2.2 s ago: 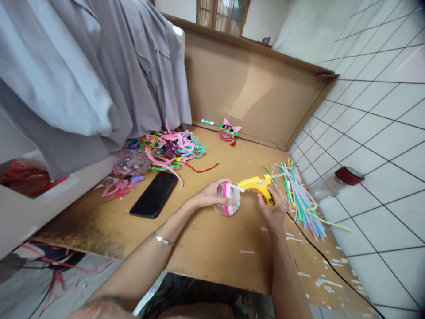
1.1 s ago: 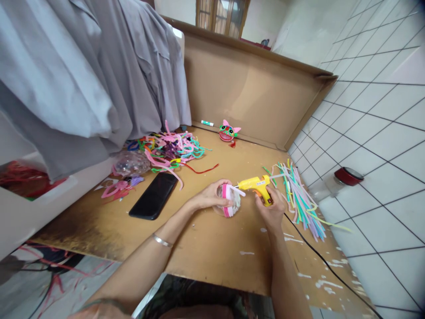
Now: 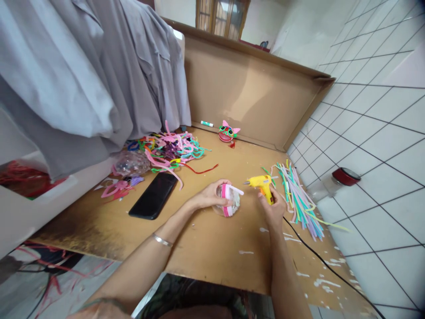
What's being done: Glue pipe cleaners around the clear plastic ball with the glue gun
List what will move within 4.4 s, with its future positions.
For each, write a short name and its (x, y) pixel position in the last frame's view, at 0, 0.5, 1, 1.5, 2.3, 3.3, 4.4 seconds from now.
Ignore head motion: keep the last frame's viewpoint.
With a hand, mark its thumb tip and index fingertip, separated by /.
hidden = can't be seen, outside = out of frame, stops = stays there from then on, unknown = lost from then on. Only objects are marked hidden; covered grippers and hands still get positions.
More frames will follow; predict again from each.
yellow glue gun: (262, 184) (277, 195) (270, 194) (267, 196) stops
light pink pipe cleaner: (236, 189) (241, 191) (242, 190) (238, 191) (254, 209) (252, 214) (250, 214)
right hand: (189, 193)/(194, 187) (196, 194)/(201, 196) (192, 196)/(199, 195) (163, 193)/(161, 182) (168, 198)/(165, 197) (165, 200)/(161, 201) (164, 201)/(161, 202)

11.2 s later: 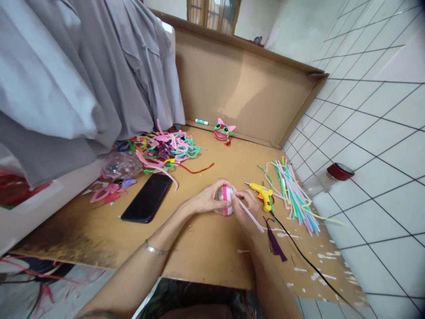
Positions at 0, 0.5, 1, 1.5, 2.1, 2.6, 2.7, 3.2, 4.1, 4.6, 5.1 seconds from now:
clear plastic ball with pink bands: (224, 199) (224, 201) (225, 203) (226, 204) (226, 207) (226, 207) (226, 206) (226, 205) (224, 206) (227, 213) (228, 213)
light pink pipe cleaner: (249, 214) (249, 214) (250, 216) (251, 218) (252, 221) (251, 221) (252, 221) (249, 220) (232, 191) (228, 200) (229, 200)
left hand: (159, 205)/(160, 189) (159, 206)/(160, 189) (158, 206)/(158, 188) (157, 206)/(158, 189) (158, 205)/(159, 189) (159, 211)/(160, 191) (159, 216)/(160, 191) (158, 213)/(160, 191) (157, 205)/(154, 188) (156, 210)/(155, 190) (157, 210)/(155, 190)
right hand: (164, 196)/(161, 198) (164, 196)/(161, 199) (164, 196)/(161, 199) (164, 197)/(161, 199) (164, 196)/(161, 199) (164, 197)/(161, 199) (164, 197)/(161, 199) (163, 197)/(160, 198) (160, 197)/(159, 191) (169, 191)/(161, 193) (178, 189)/(174, 187)

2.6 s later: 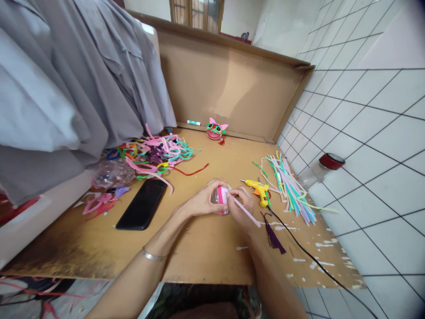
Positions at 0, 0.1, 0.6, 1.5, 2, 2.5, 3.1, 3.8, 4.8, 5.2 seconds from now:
yellow glue gun: (260, 189) (260, 189) (260, 189) (260, 189) (260, 189) (260, 189) (264, 187) (261, 177) (244, 179) (243, 179)
light pink pipe cleaner: (245, 211) (245, 211) (243, 210) (225, 184) (222, 192) (223, 192) (226, 183) (223, 180) stops
right hand: (160, 195)/(157, 198) (160, 195)/(157, 198) (159, 196)/(156, 196) (156, 196)/(155, 189) (165, 188)/(157, 192) (173, 186)/(170, 184) (183, 189)/(195, 192) (184, 185)/(190, 182) (176, 188)/(180, 189) (176, 189)/(180, 189)

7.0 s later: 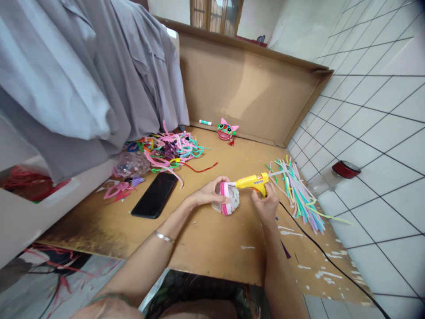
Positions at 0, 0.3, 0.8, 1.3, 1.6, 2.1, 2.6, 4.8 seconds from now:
clear plastic ball with pink bands: (226, 198) (226, 198) (226, 197) (226, 197) (226, 197) (227, 197) (227, 198) (217, 190)
light pink pipe cleaner: (231, 183) (231, 184) (231, 183) (232, 182) (231, 182) (232, 182) (232, 184) (222, 177)

